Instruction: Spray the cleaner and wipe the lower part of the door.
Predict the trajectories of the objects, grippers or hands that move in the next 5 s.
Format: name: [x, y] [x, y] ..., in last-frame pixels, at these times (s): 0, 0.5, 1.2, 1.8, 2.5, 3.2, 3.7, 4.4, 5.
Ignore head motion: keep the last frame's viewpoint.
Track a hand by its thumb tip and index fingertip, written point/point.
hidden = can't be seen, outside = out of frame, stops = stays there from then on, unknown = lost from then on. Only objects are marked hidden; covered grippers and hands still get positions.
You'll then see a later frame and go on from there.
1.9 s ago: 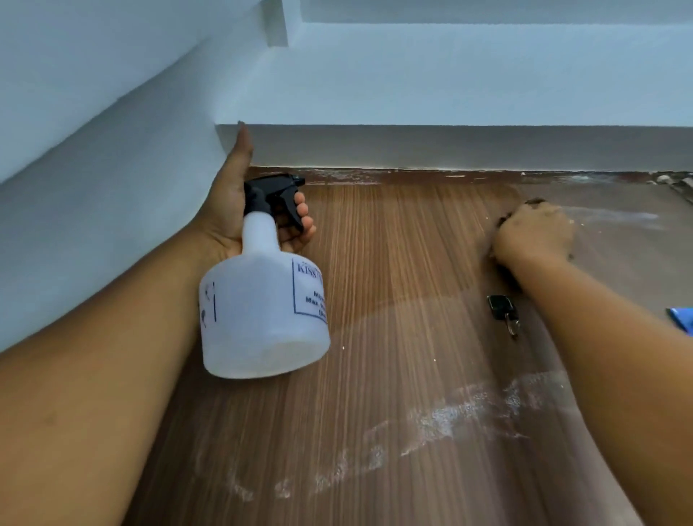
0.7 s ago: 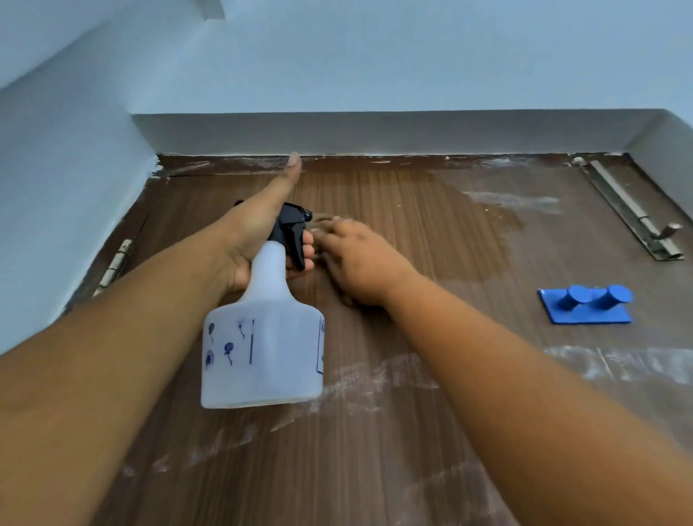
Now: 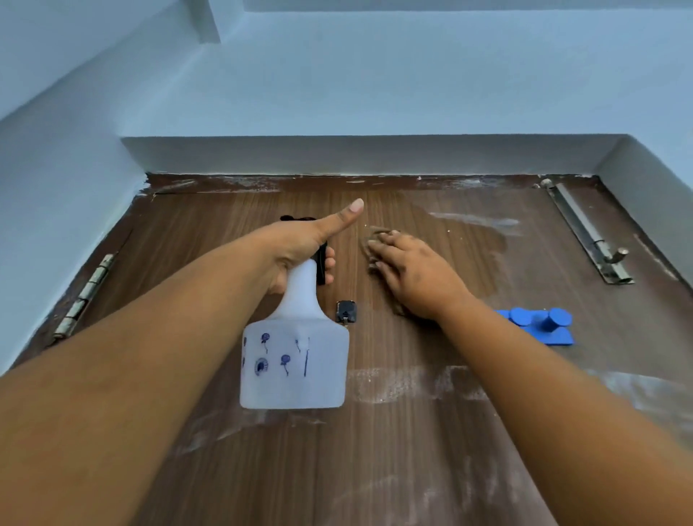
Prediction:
white spray bottle with black trigger: [296, 336] [364, 280] [396, 279] [407, 336] [406, 332] [400, 330] [399, 330] [400, 329] [394, 325]
brown striped cleaning cloth: [382, 266] [470, 244] [475, 244] [452, 235] [529, 217] [525, 215] [421, 235] [456, 254] [596, 313]
left hand: [364, 202]/[346, 238] [448, 187]/[425, 204] [461, 200]/[450, 211] [412, 218]/[419, 246] [406, 227]/[411, 252] [400, 216]/[414, 259] [413, 221]/[422, 258] [414, 217]/[420, 259] [414, 214]/[420, 258]
right hand: [378, 260]/[372, 237] [472, 249]/[480, 223] [465, 258]/[473, 230] [447, 234]/[453, 222] [526, 204]/[530, 193] [519, 221]/[527, 201] [418, 230]/[408, 210] [453, 246]/[449, 219] [582, 295]/[561, 266]

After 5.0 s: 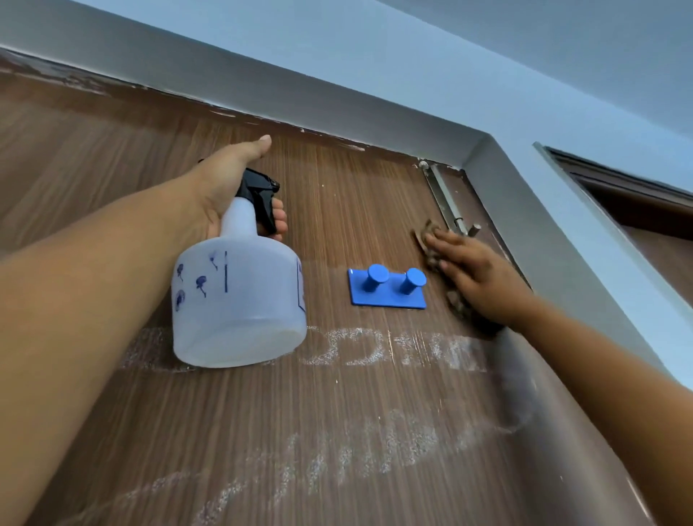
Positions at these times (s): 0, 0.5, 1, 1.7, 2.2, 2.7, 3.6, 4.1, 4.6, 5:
white spray bottle with black trigger: [240, 280] [254, 264] [429, 223] [427, 291] [428, 291] [432, 299] [416, 331] [377, 325] [406, 268] [428, 279]
brown striped cleaning cloth: [452, 282] [491, 281] [474, 239] [463, 239] [439, 188] [463, 230] [461, 291] [434, 271] [487, 291] [503, 278]
left hand: [279, 140]/[283, 200] [335, 136]/[320, 182] [515, 178]/[494, 182] [480, 191]/[459, 226] [454, 199]/[450, 226] [463, 208]/[456, 233] [473, 205]/[456, 229] [447, 197]/[424, 222] [493, 142]/[452, 177] [498, 181]/[469, 206]
right hand: [442, 264]/[428, 235] [493, 267]/[487, 244] [484, 230]/[474, 212] [470, 227]/[458, 205] [444, 189]/[438, 168] [466, 219]/[453, 200] [462, 285]/[446, 255] [428, 300]/[412, 263] [494, 287]/[481, 264] [500, 279]/[521, 236]

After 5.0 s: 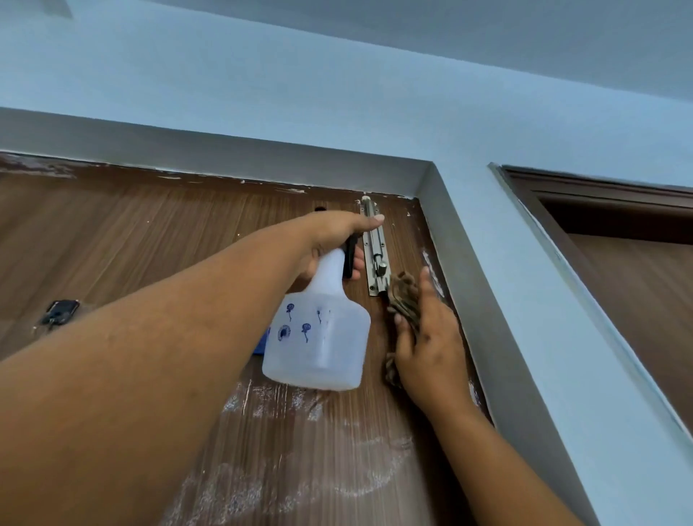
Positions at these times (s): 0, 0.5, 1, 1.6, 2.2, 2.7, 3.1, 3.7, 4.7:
white spray bottle with black trigger: [319, 322] [339, 352] [357, 338] [311, 354] [328, 357] [329, 349] [327, 356] [325, 355] [321, 364]
brown striped cleaning cloth: [403, 318] [393, 258] [404, 250] [410, 367] [405, 226] [369, 240] [409, 257] [434, 356] [404, 324]
left hand: [384, 219]/[365, 244] [367, 245]/[362, 275] [372, 244]/[362, 260] [340, 221]/[342, 260] [333, 224]/[345, 267] [337, 228]/[346, 260] [335, 228]/[341, 254] [340, 237]/[338, 257] [335, 240]/[329, 263]
right hand: [400, 319]/[421, 272] [391, 250]/[376, 224] [400, 233]/[384, 225] [406, 348]/[376, 315] [347, 253]/[351, 234] [348, 223]/[359, 208] [340, 277]/[349, 259] [439, 325]/[432, 298] [373, 260]/[383, 248]

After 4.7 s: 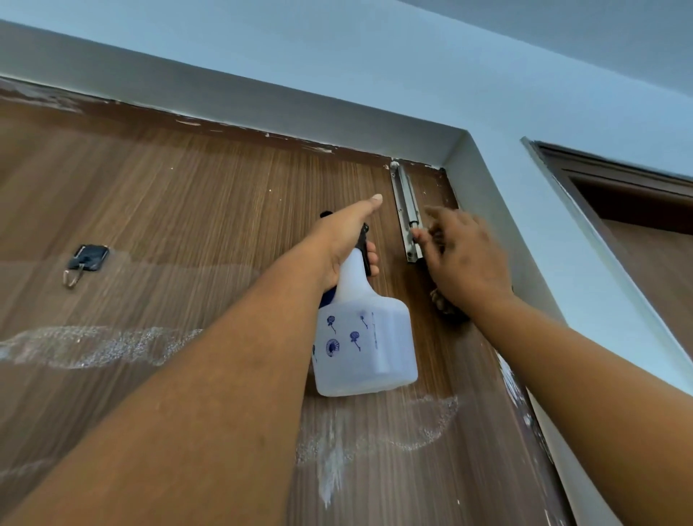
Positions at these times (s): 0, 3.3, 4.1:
white spray bottle with black trigger: [362, 325] [347, 336] [348, 333]
brown striped cleaning cloth: [444, 291] [412, 159] [433, 260]
left hand: [384, 200]/[373, 225] [401, 224]/[383, 251] [396, 230]/[379, 249]
right hand: [418, 225]/[425, 214] [408, 129]/[415, 124] [425, 204]/[413, 201]

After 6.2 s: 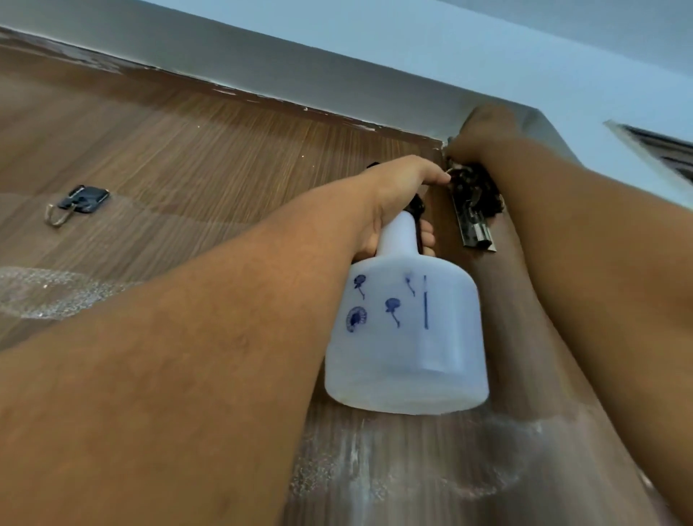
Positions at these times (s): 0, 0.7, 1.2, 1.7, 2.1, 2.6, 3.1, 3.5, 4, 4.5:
white spray bottle with black trigger: [406, 314] [389, 317] [386, 318] [395, 328] [403, 318] [383, 325] [390, 331] [393, 332] [396, 340] [386, 324]
brown striped cleaning cloth: [476, 187] [495, 198] [542, 230] [501, 200] [454, 186] [496, 213] [450, 263] [521, 250] [501, 248] [527, 270]
left hand: [447, 187]/[427, 213] [449, 188]/[429, 218] [453, 187]/[432, 216] [454, 182]/[431, 211] [449, 181]/[434, 210] [452, 196]/[434, 220] [453, 193]/[434, 222] [455, 195]/[437, 221] [446, 198]/[435, 224] [402, 150]/[392, 171]
right hand: [446, 151]/[467, 132] [464, 148]/[473, 146] [488, 201]/[478, 193] [452, 176]/[457, 167] [439, 142]/[444, 132] [473, 169]/[461, 170] [442, 260]/[446, 271] [466, 171]/[499, 175] [485, 194]/[482, 189] [539, 171]/[554, 199]

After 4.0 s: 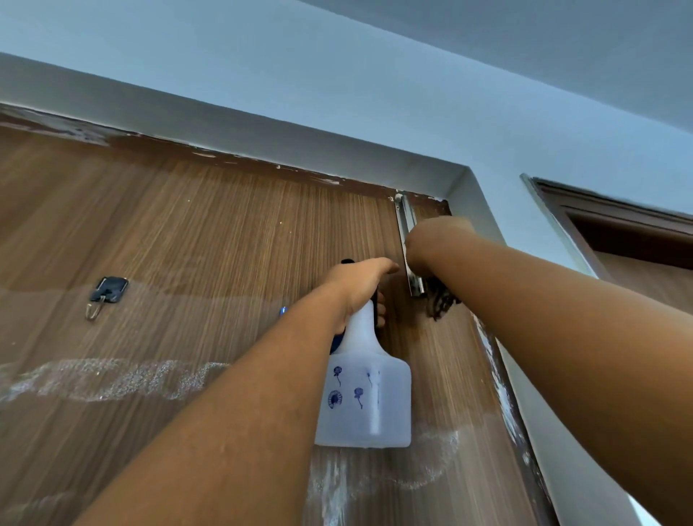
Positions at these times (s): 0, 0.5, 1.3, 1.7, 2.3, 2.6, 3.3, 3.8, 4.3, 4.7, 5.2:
white spray bottle with black trigger: [363, 380] [354, 382] [161, 503] outside [157, 510] [193, 511] outside [198, 517] outside outside outside
brown striped cleaning cloth: [440, 296] [453, 321] [367, 370] [364, 335] [387, 367] [357, 380] [276, 377] [380, 352] [301, 359] [368, 426] [217, 428]
left hand: [396, 269]/[389, 288] [361, 251]/[355, 272] [293, 290]/[269, 320] [282, 326]/[262, 346] [291, 351]/[266, 362] [287, 340]/[270, 370] [267, 320]/[260, 369] [267, 319]/[264, 364] [199, 313]/[186, 350] [183, 330]/[173, 351] [201, 319]/[185, 354]
right hand: [427, 257]/[426, 248] [459, 251]/[472, 268] [351, 322]/[345, 296] [368, 285]/[363, 272] [376, 348]/[389, 305] [352, 336]/[357, 300] [284, 388]/[279, 364] [380, 307]/[370, 293] [275, 307]/[279, 305] [382, 404]/[386, 364] [226, 410]/[220, 366]

